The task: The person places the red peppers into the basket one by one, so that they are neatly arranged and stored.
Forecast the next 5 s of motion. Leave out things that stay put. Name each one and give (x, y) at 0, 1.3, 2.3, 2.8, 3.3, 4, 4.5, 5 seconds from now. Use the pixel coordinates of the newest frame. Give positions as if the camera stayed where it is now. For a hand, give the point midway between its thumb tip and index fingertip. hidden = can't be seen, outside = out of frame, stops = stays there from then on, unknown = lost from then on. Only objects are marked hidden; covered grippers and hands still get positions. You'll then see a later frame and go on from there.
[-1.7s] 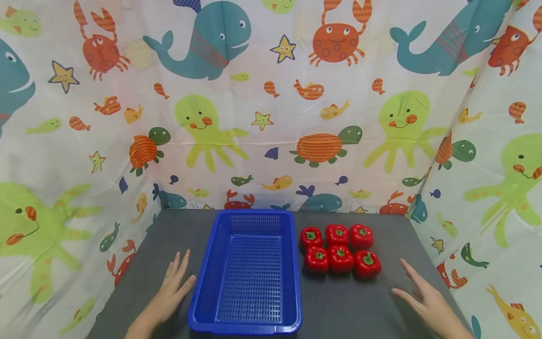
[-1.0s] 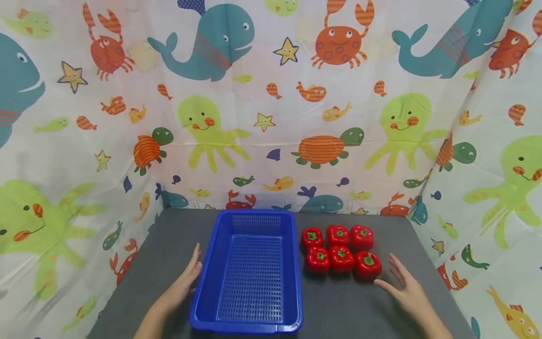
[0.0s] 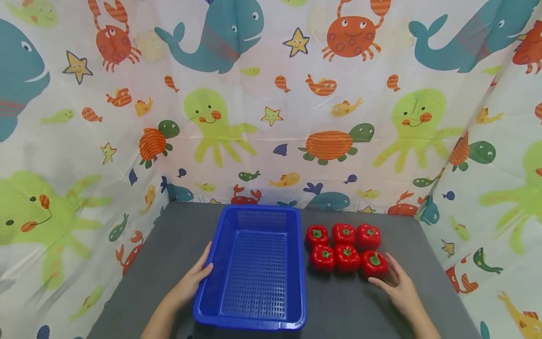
red bell pepper: (373, 265) (374, 265) (382, 254) (350, 240) (318, 232) (277, 220) (264, 219) (254, 226)
right hand: (378, 261) (378, 263) (387, 250) (356, 237) (321, 229) (281, 219) (267, 218) (257, 226)

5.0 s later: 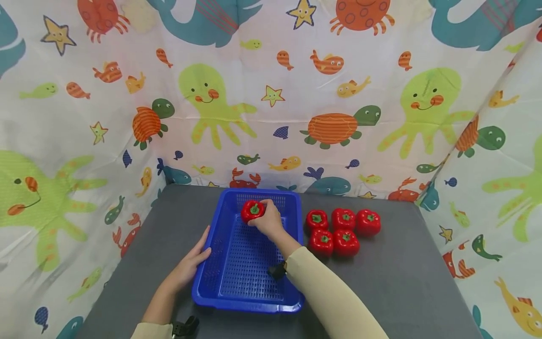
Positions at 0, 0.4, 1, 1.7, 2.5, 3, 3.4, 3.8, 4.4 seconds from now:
right hand: (257, 212) (255, 217) (254, 215) (281, 203) (348, 225) (351, 236) (352, 239) (356, 241) (360, 232)

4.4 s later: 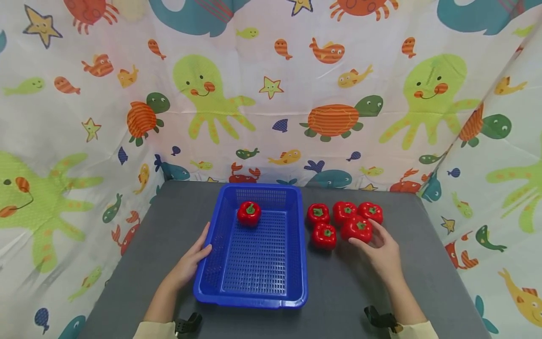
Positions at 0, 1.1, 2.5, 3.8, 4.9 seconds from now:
red bell pepper: (357, 230) (329, 206) (278, 197) (269, 211) (269, 212)
right hand: (362, 226) (335, 203) (281, 195) (275, 208) (316, 202)

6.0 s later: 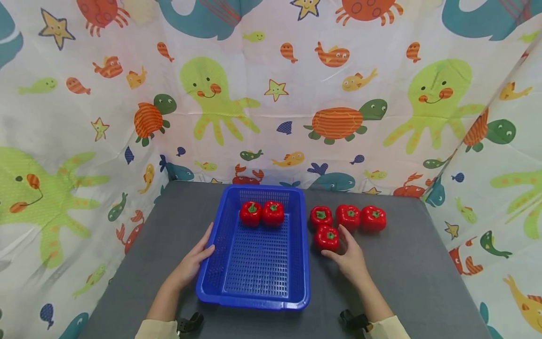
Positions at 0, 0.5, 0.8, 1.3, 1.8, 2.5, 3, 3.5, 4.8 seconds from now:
red bell pepper: (327, 238) (329, 238) (331, 231) (322, 213) (301, 204) (259, 215) (248, 228) stops
right hand: (333, 235) (333, 236) (335, 228) (327, 211) (306, 203) (264, 214) (253, 228) (252, 232) (282, 201)

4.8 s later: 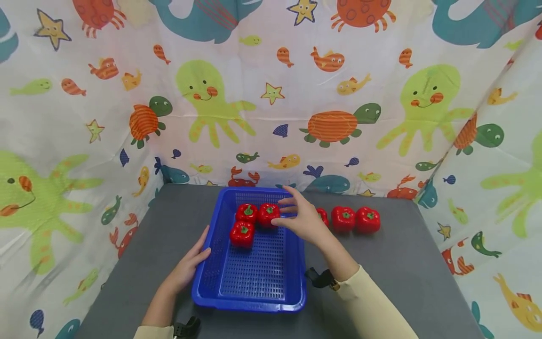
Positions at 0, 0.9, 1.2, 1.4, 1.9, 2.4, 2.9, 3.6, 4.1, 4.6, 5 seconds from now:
red bell pepper: (368, 220) (368, 220) (368, 220) (368, 220) (368, 220) (368, 221) (376, 211) (350, 198) (317, 198) (285, 209) (268, 225)
right hand: (279, 202) (351, 197) (368, 201) (373, 207) (373, 215) (376, 218) (386, 209) (360, 196) (324, 196) (291, 209) (275, 223)

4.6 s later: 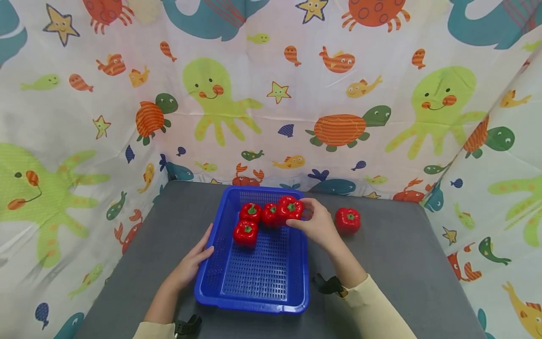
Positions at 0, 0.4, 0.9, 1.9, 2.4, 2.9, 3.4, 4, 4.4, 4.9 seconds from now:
red bell pepper: (290, 209) (272, 225) (270, 234) stops
red bell pepper: (348, 220) (348, 220) (348, 220) (348, 220) (348, 220) (348, 220) (348, 220) (352, 223) (352, 216) (330, 211)
right hand: (296, 210) (279, 223) (276, 232) (284, 217) (321, 204) (350, 209) (354, 217) (359, 218) (360, 210) (336, 209)

